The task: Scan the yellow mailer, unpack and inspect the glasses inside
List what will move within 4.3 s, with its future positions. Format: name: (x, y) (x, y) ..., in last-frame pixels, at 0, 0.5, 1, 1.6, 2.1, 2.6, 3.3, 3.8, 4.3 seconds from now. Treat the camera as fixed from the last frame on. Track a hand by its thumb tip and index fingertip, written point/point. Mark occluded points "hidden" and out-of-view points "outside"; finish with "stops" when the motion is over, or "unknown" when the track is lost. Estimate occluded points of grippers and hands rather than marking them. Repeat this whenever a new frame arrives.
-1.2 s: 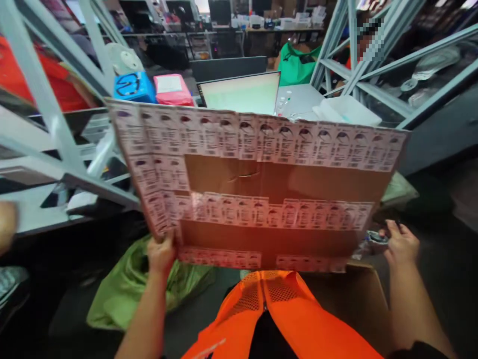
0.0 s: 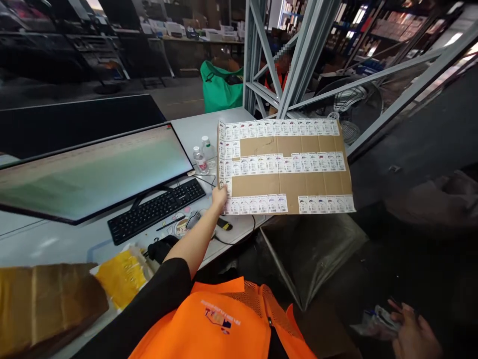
cardboard sheet with barcode labels: (284, 166) (278, 140) (273, 138) (284, 134) (190, 156) stops
black glasses frame: (396, 308) (363, 278) (344, 234) (342, 226) (275, 212) (197, 196) (154, 225) (176, 209) (237, 180)
tinted lenses with grey cloth pouch: (376, 324) (344, 296) (341, 260) (340, 251) (280, 226) (217, 201) (173, 239) (197, 220) (219, 207)
left hand: (225, 184)/(226, 183) (247, 153)/(242, 156) (235, 146)/(231, 144) (244, 141)/(239, 139) (231, 167)/(231, 165) (161, 253)/(168, 249) (179, 246)/(187, 236) (201, 220)/(205, 217) (218, 197)/(222, 202)
right hand: (397, 303)/(399, 305) (364, 270)/(364, 277) (355, 238)/(357, 247) (356, 231)/(356, 241) unknown

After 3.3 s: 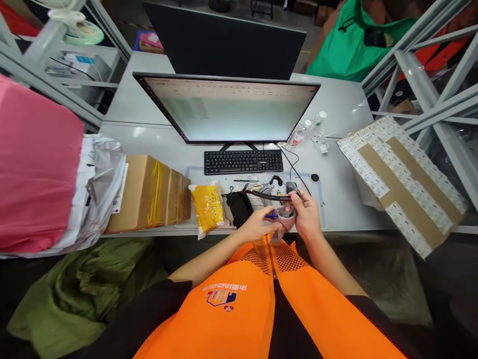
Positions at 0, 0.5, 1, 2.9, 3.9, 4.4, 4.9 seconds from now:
cardboard sheet with barcode labels: (401, 179) (401, 179) (401, 179) (390, 189) (375, 192) (370, 191) (372, 195)
black glasses frame: (273, 194) (294, 189) (356, 190) (337, 204) (323, 197) (313, 199) (308, 199)
tinted lenses with grey cloth pouch: (281, 216) (303, 210) (318, 204) (324, 207) (318, 209) (309, 213) (306, 209)
left hand: (285, 226)/(283, 215) (304, 210)/(299, 204) (325, 195)/(318, 198) (333, 195)/(324, 197) (326, 192)/(316, 195) (314, 194)/(306, 197) (307, 195)/(301, 199)
right hand: (293, 193)/(290, 195) (317, 190)/(308, 195) (377, 198)/(365, 199) (361, 219)/(352, 224) (360, 227)/(354, 236) (362, 230)/(350, 236) (341, 232)/(335, 243)

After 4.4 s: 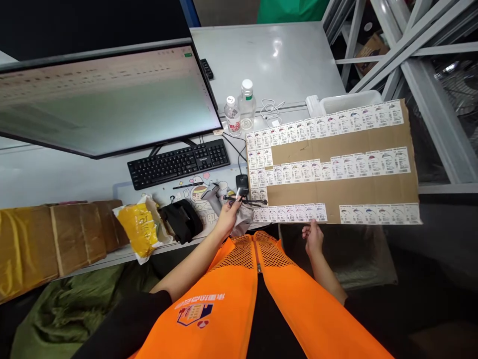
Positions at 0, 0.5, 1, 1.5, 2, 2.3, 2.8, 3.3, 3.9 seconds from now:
black glasses frame: (248, 201) (243, 202) (234, 202) (227, 203) (225, 207) (225, 207) (235, 208) (240, 207) (241, 209)
tinted lenses with grey cloth pouch: (243, 219) (240, 215) (229, 222) (222, 226) (221, 227) (223, 224) (234, 220) (240, 219) (241, 220)
left hand: (243, 198)/(244, 198) (237, 200)/(238, 201) (224, 198)/(230, 200) (215, 201)/(223, 202) (215, 204)/(222, 206) (218, 204)/(220, 207) (230, 203)/(230, 207) (236, 202)/(235, 206) (238, 203)/(236, 208)
right hand: (314, 219)/(308, 224) (290, 228)/(289, 237) (273, 216)/(275, 223) (266, 216)/(269, 223) (263, 216)/(266, 225) (262, 215)/(264, 224) (265, 212)/(266, 221) (268, 210)/(270, 220) (268, 211)/(270, 220)

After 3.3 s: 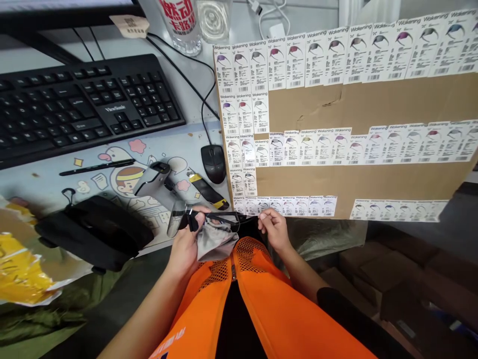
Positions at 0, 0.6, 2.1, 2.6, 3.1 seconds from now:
black glasses frame: (213, 216) (216, 220) (68, 321) (105, 302) (139, 290)
tinted lenses with grey cloth pouch: (215, 240) (217, 243) outside (95, 345) (137, 327)
grey barcode scanner: (159, 184) (159, 184) (151, 198) (210, 226) (278, 214)
left hand: (205, 213)/(204, 212) (208, 217)/(207, 215) (16, 356)/(74, 302) (44, 342)/(104, 281) (111, 311)/(142, 271)
right hand: (260, 213)/(260, 221) (260, 214)/(261, 221) (159, 215)/(165, 189) (223, 224)/(236, 218) (267, 208)/(277, 206)

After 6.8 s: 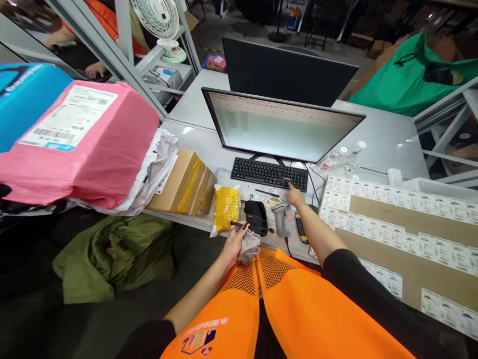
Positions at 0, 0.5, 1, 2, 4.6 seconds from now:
black glasses frame: (245, 226) (258, 224) (292, 222) (350, 224) hidden
tinted lenses with grey cloth pouch: (249, 245) (253, 240) (285, 234) (299, 228) (307, 258)
left hand: (250, 226)/(248, 226) (252, 222)/(251, 223) (286, 217)/(282, 217) (299, 233)/(299, 217) (305, 247)/(298, 248)
right hand: (280, 194)/(287, 188) (277, 198)/(275, 194) (307, 235)/(304, 216) (374, 228)/(365, 224) unknown

